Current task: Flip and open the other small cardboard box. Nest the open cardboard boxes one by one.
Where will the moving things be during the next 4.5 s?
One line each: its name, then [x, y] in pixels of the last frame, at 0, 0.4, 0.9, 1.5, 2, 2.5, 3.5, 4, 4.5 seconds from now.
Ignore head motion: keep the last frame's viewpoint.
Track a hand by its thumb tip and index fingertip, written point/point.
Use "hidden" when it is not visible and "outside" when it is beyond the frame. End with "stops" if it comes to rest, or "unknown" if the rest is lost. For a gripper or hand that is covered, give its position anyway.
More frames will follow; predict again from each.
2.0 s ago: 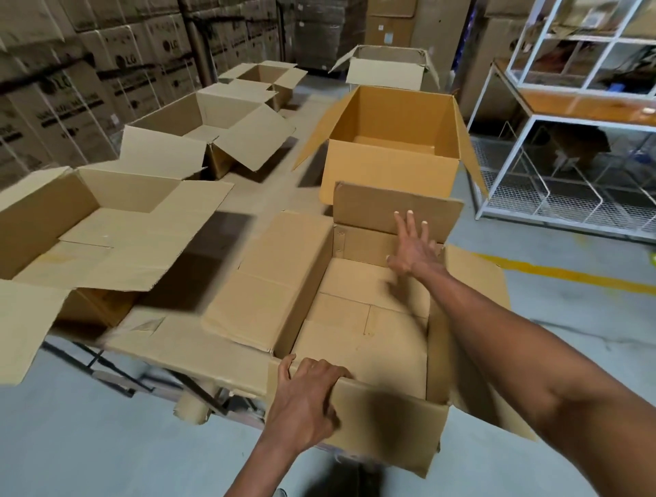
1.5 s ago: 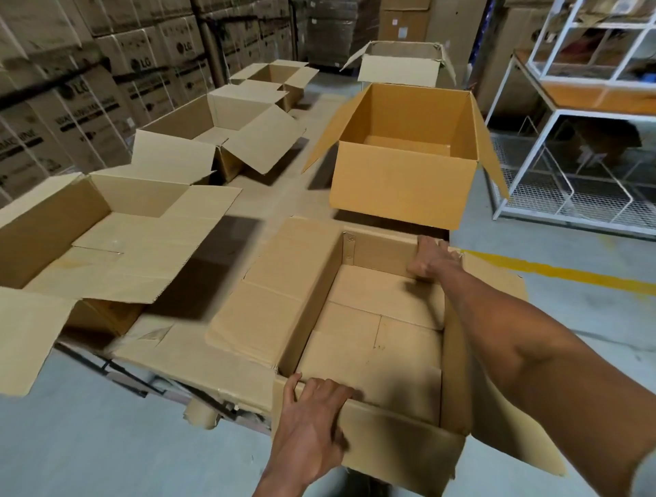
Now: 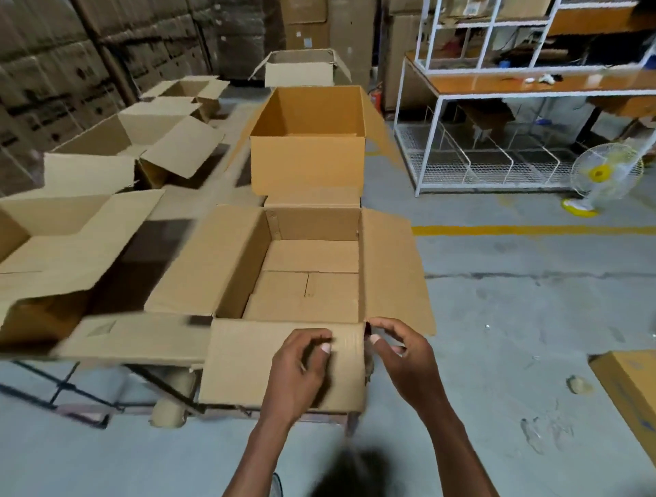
left hand: [326, 346]/[333, 335] [277, 377]/[282, 367] [118, 423]/[126, 410] outside outside outside outside outside [14, 109]/[16, 110]
right hand: [376, 338]/[370, 323] [353, 355]/[344, 342] [212, 367]/[199, 360] outside outside outside outside outside [24, 138]/[27, 133]

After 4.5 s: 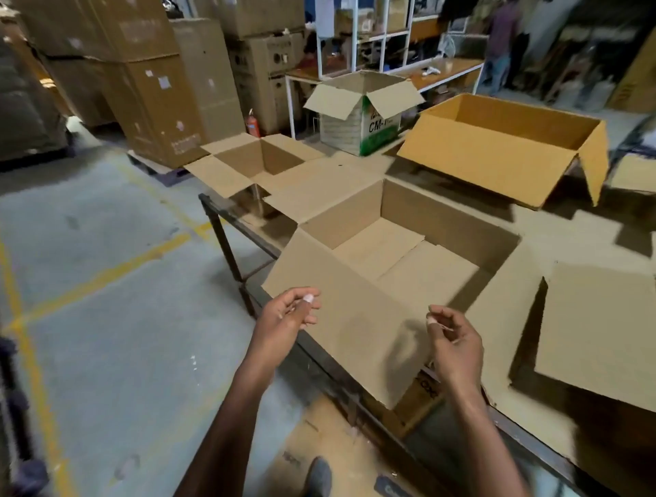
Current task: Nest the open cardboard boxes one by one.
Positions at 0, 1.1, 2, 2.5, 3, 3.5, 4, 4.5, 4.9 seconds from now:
plain tan cardboard box: [400, 261] [398, 261] [366, 251] [375, 254] [375, 251] [369, 248] [372, 248] [361, 257] [327, 318]
left hand: [309, 297]/[320, 293] [291, 187]/[284, 181] [291, 153]/[290, 142] [297, 152]/[312, 129] [299, 154]/[314, 131] [301, 156]/[318, 150] [304, 159]/[317, 152] [282, 154]/[306, 136] [277, 186]/[302, 166]
right hand: [431, 320]/[430, 307] [325, 249]/[348, 260] [383, 249]/[386, 244] [454, 327]/[448, 354] [476, 322]/[496, 345] [467, 229]/[464, 203] [469, 217]/[458, 206] [428, 263]/[424, 241] [264, 423]/[312, 371]

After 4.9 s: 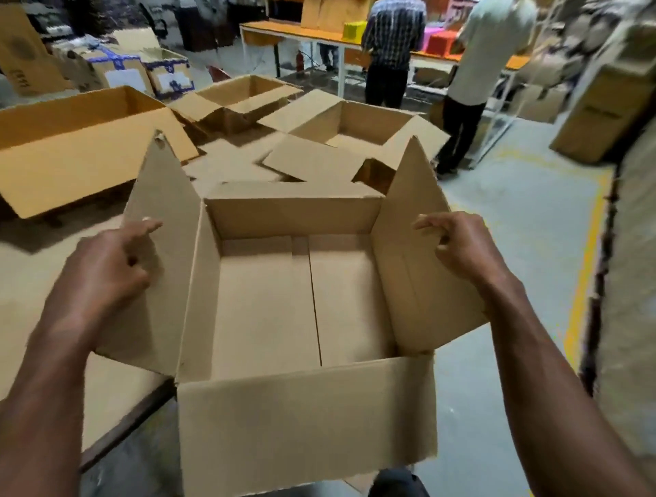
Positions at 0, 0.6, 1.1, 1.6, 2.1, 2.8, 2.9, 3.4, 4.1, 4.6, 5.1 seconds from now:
plain tan cardboard box: [302, 297] [546, 363] [623, 342] [607, 233] [585, 166] [506, 103] [495, 97] [428, 75] [338, 54] [286, 48] [236, 47]
left hand: [144, 282]/[165, 216] [417, 285]/[444, 243] [503, 275]/[519, 240] [516, 188]/[530, 169] [516, 139]/[524, 124] [466, 91]/[464, 81] [455, 84]/[455, 75] [394, 68]/[391, 59] [312, 49]/[309, 43] [257, 39]/[252, 33] [211, 45]/[201, 38]
right hand: [452, 250]/[416, 225] outside outside outside outside [547, 86]/[538, 78] [532, 79]/[523, 71] [450, 59]/[442, 52] [356, 40]/[347, 36] [301, 37]/[293, 33] [243, 33]/[232, 29]

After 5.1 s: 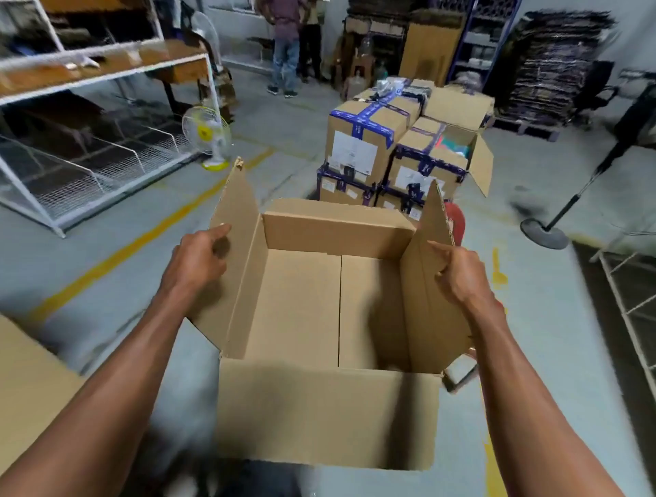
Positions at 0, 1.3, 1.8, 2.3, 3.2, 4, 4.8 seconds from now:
plain tan cardboard box: [333, 307] [164, 133] [54, 96] outside outside outside outside
left hand: [214, 264]/[229, 225] [71, 131]/[52, 108] outside outside outside outside outside
right hand: [445, 282]/[430, 244] [197, 99]/[175, 89] [86, 46]/[53, 31] outside outside outside outside

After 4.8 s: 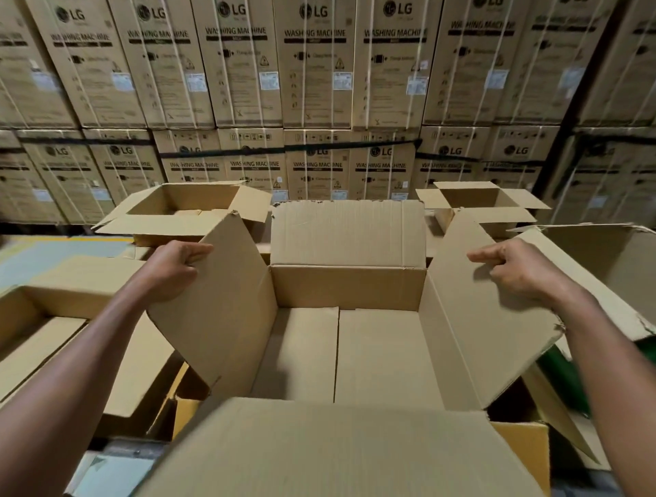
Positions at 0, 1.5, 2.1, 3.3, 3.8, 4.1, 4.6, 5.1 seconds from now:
plain tan cardboard box: [348, 343] [345, 339] [352, 337] [315, 293] stops
left hand: [186, 273]/[209, 245] [181, 298]/[206, 271] [187, 307]/[202, 281] outside outside outside outside outside
right hand: [502, 274]/[471, 255] [511, 312]/[489, 285] [499, 321]/[494, 310] outside outside outside outside outside

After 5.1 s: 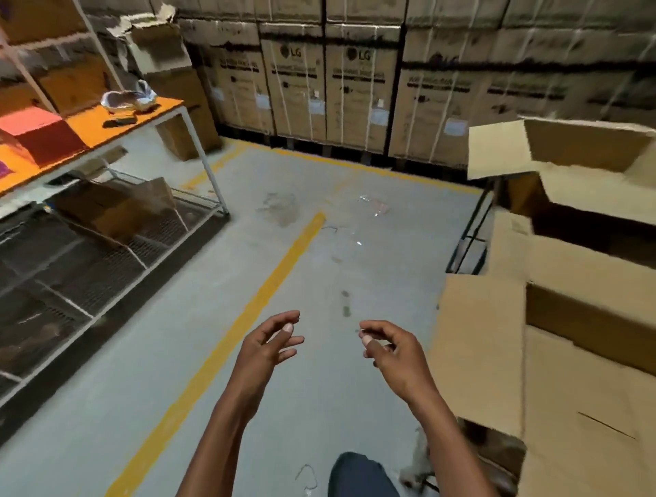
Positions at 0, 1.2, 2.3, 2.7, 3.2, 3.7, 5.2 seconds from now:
left hand: [288, 327]/[299, 316] [403, 115]/[410, 115] [530, 79]/[534, 80] [553, 75]/[555, 78] [601, 87]/[600, 89] [636, 105]/[630, 110] outside
right hand: [366, 337]/[361, 326] [425, 153]/[428, 148] [519, 114]/[527, 111] [507, 115]/[513, 113] [503, 132]/[514, 136] [495, 130]/[509, 131] [555, 93]/[573, 100]

